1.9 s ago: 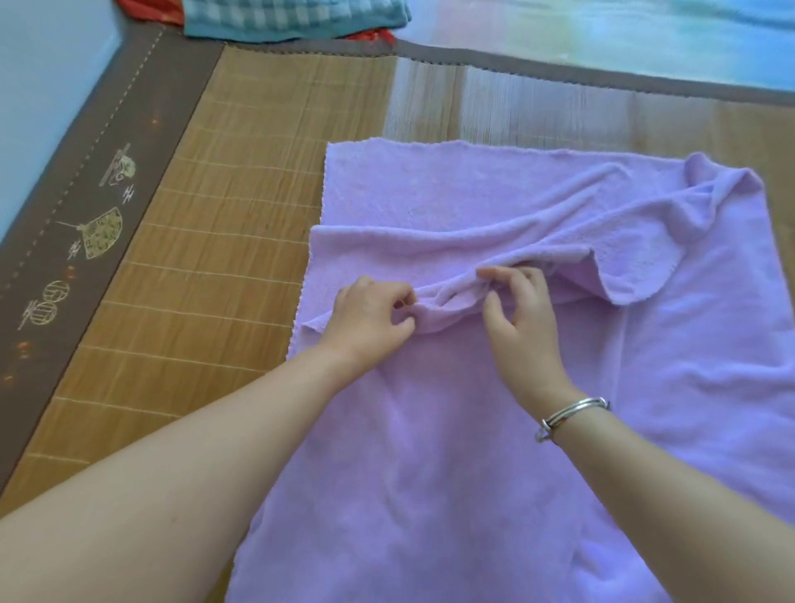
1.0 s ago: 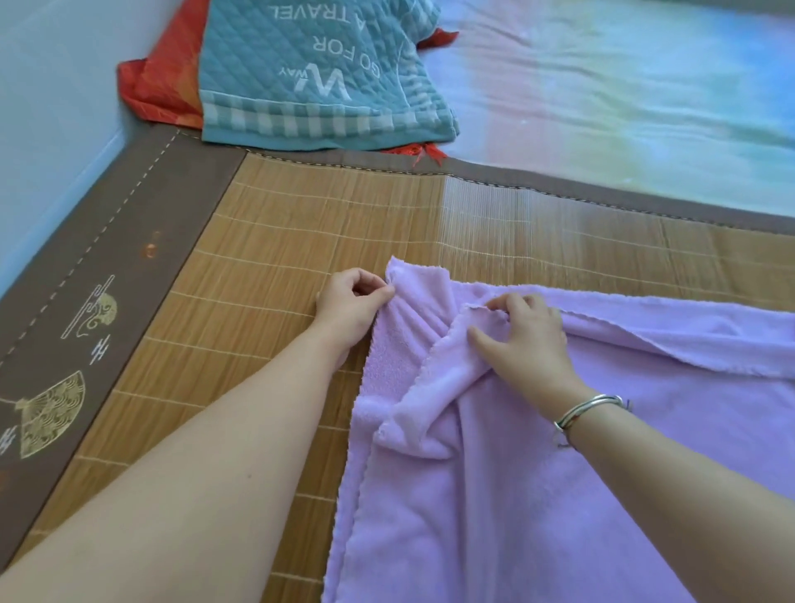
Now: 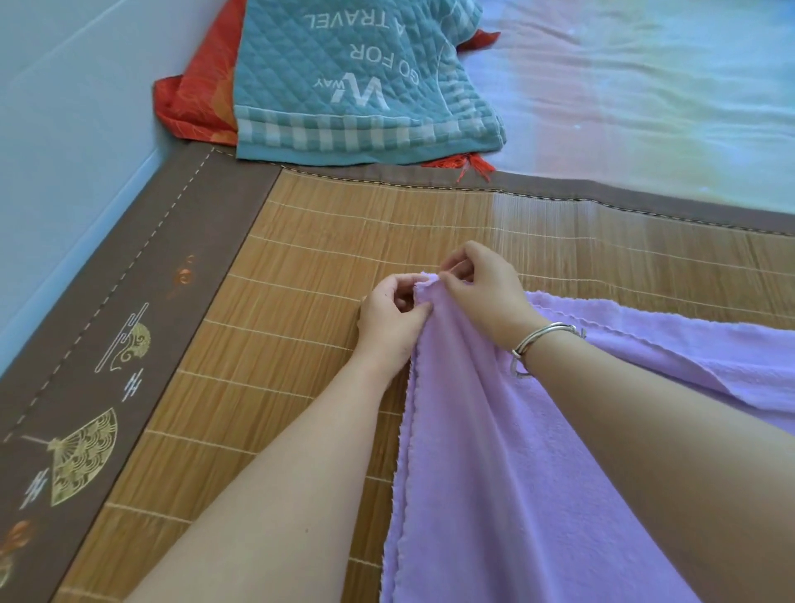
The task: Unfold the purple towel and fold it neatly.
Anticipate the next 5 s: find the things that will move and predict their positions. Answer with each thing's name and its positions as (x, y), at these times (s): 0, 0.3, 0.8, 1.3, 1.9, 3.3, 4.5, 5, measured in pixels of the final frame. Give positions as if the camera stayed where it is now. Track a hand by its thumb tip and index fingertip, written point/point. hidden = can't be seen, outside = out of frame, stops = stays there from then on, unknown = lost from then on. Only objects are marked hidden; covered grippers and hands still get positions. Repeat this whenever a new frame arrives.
purple towel: (571, 510) (689, 566) (715, 572) (701, 551) (778, 583) outside outside outside
left hand: (431, 296)/(426, 283) (444, 312)/(447, 305) (546, 334)/(481, 281) (540, 329)/(483, 285) outside/(733, 335) outside outside outside
right hand: (454, 271)/(449, 269) (625, 338)/(612, 314) outside (784, 341)/outside outside outside outside unknown

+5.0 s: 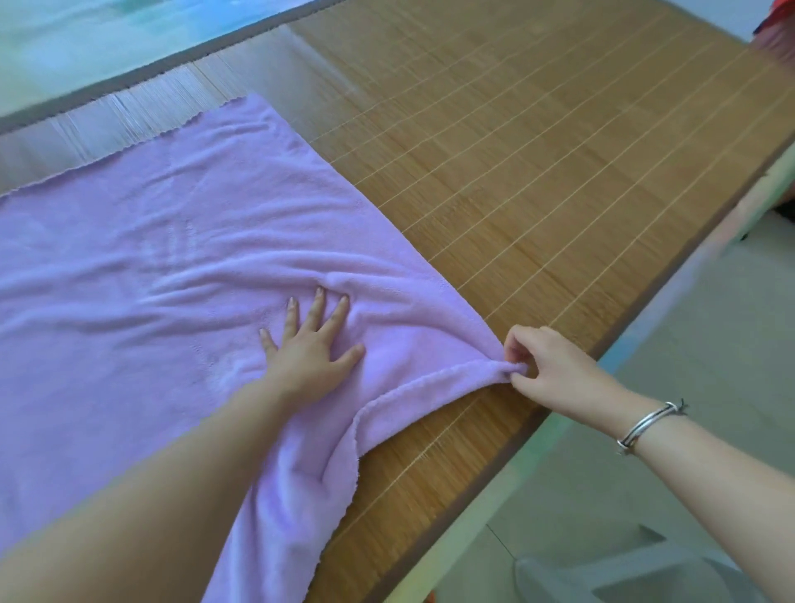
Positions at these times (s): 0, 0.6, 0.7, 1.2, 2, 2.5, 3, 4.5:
purple towel: (186, 348) (209, 353) (219, 341) (244, 321) (15, 460) outside outside (26, 541)
left hand: (361, 344)/(346, 294) (341, 314)/(330, 272) (334, 293)/(317, 256) (373, 263)/(374, 229) outside/(3, 304) outside outside outside
right hand: (519, 371)/(521, 363) (519, 300)/(513, 316) (482, 281)/(484, 311) (467, 294)/(484, 310) (14, 480)/outside outside outside (84, 503)/(27, 467)

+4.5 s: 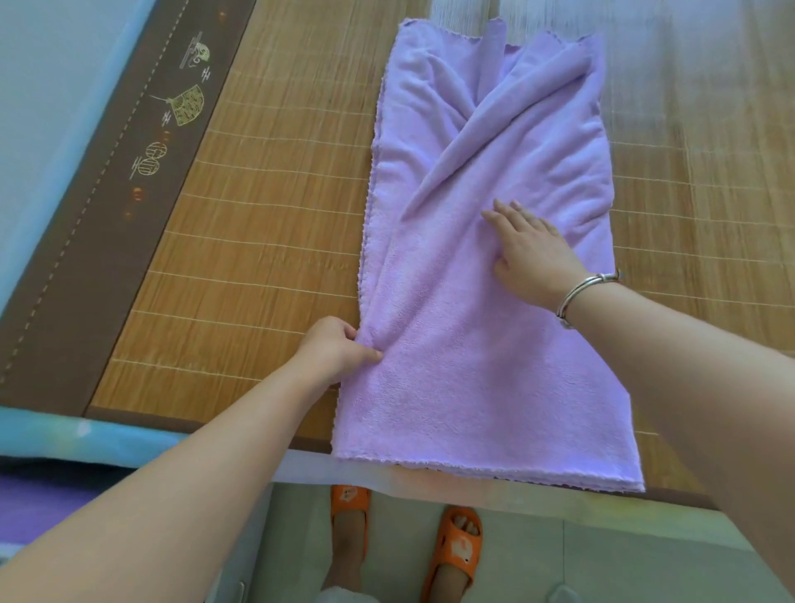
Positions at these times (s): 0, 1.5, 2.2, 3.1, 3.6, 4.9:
purple towel: (484, 249) (398, 259) (467, 225) (487, 232) (548, 269) (547, 268)
left hand: (383, 353)/(365, 351) (552, 271)/(555, 242) (565, 124)/(544, 118) (582, 133)/(575, 118) (591, 172)/(570, 195) (649, 244)/(645, 195)
right hand: (506, 256)/(492, 208) (614, 310)/(630, 300) (616, 156)/(625, 128) (687, 215)/(683, 230) (786, 283)/(786, 309) outside

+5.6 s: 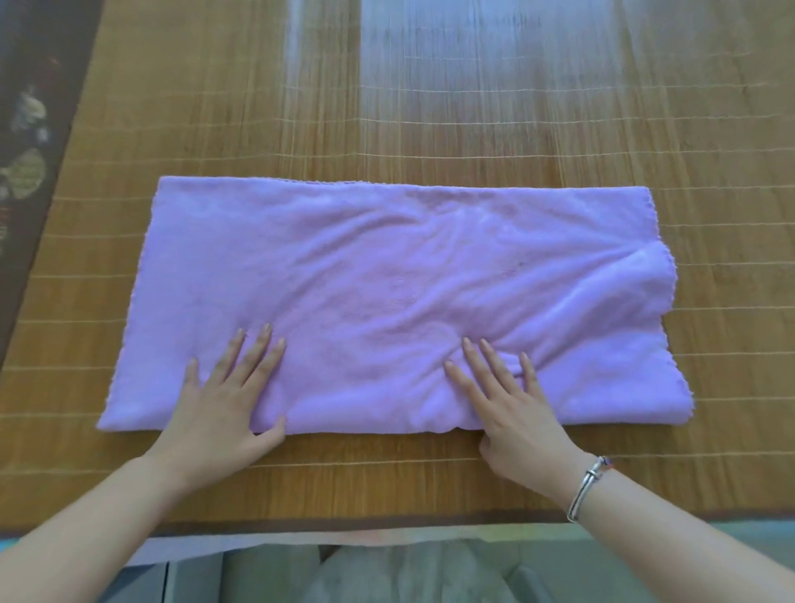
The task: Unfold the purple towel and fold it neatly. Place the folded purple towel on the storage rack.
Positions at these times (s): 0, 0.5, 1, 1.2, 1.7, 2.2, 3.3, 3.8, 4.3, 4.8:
purple towel: (397, 305) (392, 304) (380, 329) (409, 295) (389, 299) (406, 300) (425, 332) (423, 363) hidden hidden
left hand: (284, 423)/(284, 345) (216, 403)/(285, 339) (197, 287)/(202, 303) (212, 247)/(213, 199) (379, 301)/(361, 254) (525, 312)/(512, 282) (349, 282)/(325, 302) (319, 324)/(302, 321) unknown
right hand: (502, 445)/(455, 368) (531, 421)/(485, 355) (536, 331)/(530, 339) (554, 255)/(553, 225) (619, 324)/(641, 284) (646, 333)/(626, 352) (490, 311)/(507, 291) (524, 360)/(528, 368) unknown

